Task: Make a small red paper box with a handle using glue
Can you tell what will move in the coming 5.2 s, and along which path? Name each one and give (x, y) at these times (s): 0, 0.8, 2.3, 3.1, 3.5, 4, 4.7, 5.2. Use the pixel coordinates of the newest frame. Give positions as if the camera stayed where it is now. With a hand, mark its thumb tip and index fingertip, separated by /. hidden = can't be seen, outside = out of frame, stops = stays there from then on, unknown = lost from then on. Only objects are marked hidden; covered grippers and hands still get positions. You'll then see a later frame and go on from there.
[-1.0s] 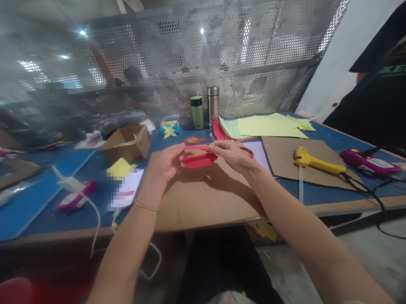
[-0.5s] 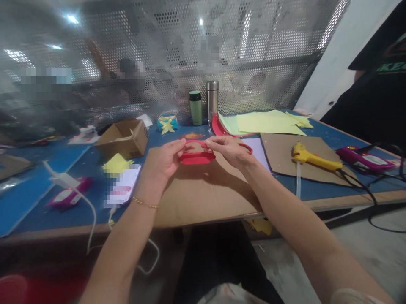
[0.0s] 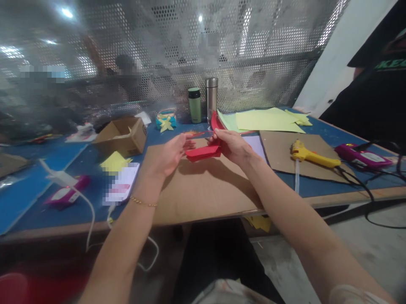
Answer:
red paper box with handle: (203, 152) (202, 153) (200, 153) (191, 144) (195, 141) (194, 144) (193, 150) (189, 150)
left hand: (188, 133)/(194, 137) (199, 153)/(199, 149) (204, 155)/(201, 144) (192, 145)/(188, 139) (198, 145)/(191, 137) (187, 141)/(191, 138) (200, 144)/(198, 139) (198, 143)/(193, 139)
right hand: (211, 127)/(216, 138) (213, 128)/(212, 136) (203, 144)/(195, 147) (219, 129)/(217, 135) (209, 137)/(211, 144) (211, 143)/(206, 142) (206, 146)/(202, 142) (204, 153)/(196, 150)

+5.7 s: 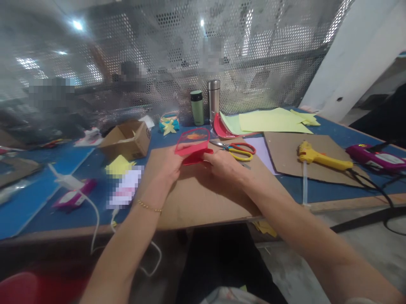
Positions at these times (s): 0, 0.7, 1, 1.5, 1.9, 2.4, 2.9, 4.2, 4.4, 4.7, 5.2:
red paper box with handle: (193, 153) (193, 152) (195, 153) (192, 151) (193, 151) (200, 147) (197, 151) (192, 150) stops
left hand: (199, 150)/(194, 147) (199, 148)/(196, 145) (199, 150)/(196, 146) (193, 149)/(189, 143) (195, 148)/(190, 143) (197, 152)/(180, 128) (195, 151)/(196, 150) (191, 148)/(192, 150) (189, 149)/(191, 151) (187, 150)/(190, 148) (192, 150)/(195, 152)
right hand: (205, 163)/(200, 165) (204, 167)/(192, 164) (203, 169)/(192, 171) (204, 166)/(198, 166) (202, 165)/(202, 164) (208, 159)/(208, 159) (203, 163)/(200, 166) (207, 141)/(196, 146) (203, 145)/(191, 149) (201, 148)/(189, 150) (200, 153)/(194, 156)

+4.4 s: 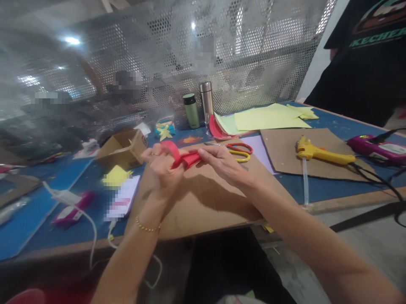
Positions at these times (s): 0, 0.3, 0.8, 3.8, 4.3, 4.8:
yellow hot glue gun: (315, 152) (315, 152) (315, 152) (309, 149) (237, 142) (229, 156)
right hand: (195, 150)/(183, 156) (192, 154)/(182, 157) (192, 159)/(187, 162) (312, 155)/(313, 153) (243, 150)/(239, 163) (231, 165)/(225, 172)

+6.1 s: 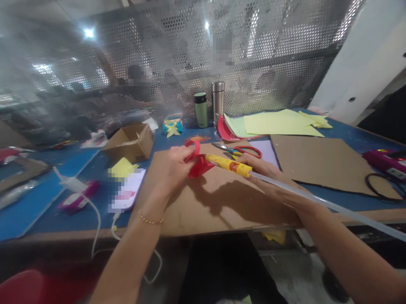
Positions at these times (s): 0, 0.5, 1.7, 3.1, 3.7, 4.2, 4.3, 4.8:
red paper box with handle: (199, 163) (199, 163) (200, 162) (202, 166) (209, 149) (208, 154) stops
yellow hot glue gun: (232, 166) (232, 166) (309, 158) (314, 159) stops
left hand: (197, 157)/(190, 168) (194, 157)/(190, 167) (194, 157)/(195, 162) (199, 158)/(204, 156) (204, 154)/(205, 151) (212, 154)/(212, 157) (212, 154)/(212, 157) (205, 153)/(208, 155)
right hand: (240, 172)/(231, 172) (240, 172)/(234, 171) (301, 157)/(304, 156) (209, 168)/(205, 164) (216, 158)/(211, 153) (213, 161)/(204, 153) (214, 162)/(205, 153) (226, 158)/(216, 152)

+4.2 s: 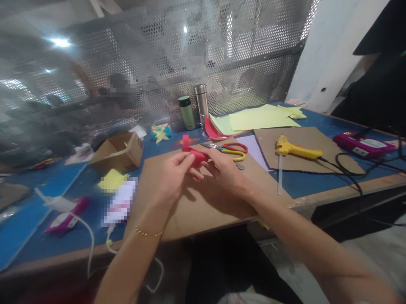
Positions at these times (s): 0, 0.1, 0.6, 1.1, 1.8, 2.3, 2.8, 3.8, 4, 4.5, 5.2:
red paper box with handle: (196, 155) (197, 155) (194, 154) (186, 147) (208, 157) (213, 159) (205, 171) (203, 161) (203, 161) (204, 161) (202, 166)
left hand: (199, 156)/(200, 159) (199, 155)/(200, 158) (193, 155)/(197, 156) (196, 162)/(200, 164) (199, 180)/(204, 176) (200, 179)/(209, 176) (190, 193)/(195, 193) (200, 164)/(201, 160) (199, 162)/(199, 161) (198, 162)/(205, 160) (202, 167)/(207, 164)
right hand: (202, 162)/(192, 156) (203, 162)/(193, 155) (213, 157)/(203, 153) (219, 149)/(214, 145) (225, 135)/(222, 141) (221, 139)/(214, 143) (220, 158)/(209, 156) (210, 158)/(204, 151) (211, 158)/(205, 150) (212, 152)/(211, 156) (207, 159)/(210, 162)

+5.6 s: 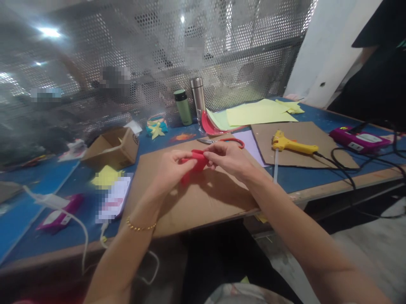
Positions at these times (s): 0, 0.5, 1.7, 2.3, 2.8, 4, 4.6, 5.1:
yellow hot glue gun: (288, 144) (288, 144) (243, 153) (218, 162) (221, 161) (225, 156) (290, 142) (283, 147)
left hand: (197, 162)/(199, 160) (194, 161)/(195, 158) (194, 159)/(192, 157) (198, 162)/(196, 159) (195, 161)/(188, 161) (194, 158)/(187, 159) (188, 156)/(183, 156) (191, 156)/(183, 157)
right hand: (201, 156)/(202, 156) (215, 148)/(213, 150) (247, 161)/(250, 171) (226, 171)/(217, 168) (228, 169)/(222, 168) (234, 165)/(230, 167) (286, 152)/(277, 154) (287, 150)/(284, 148)

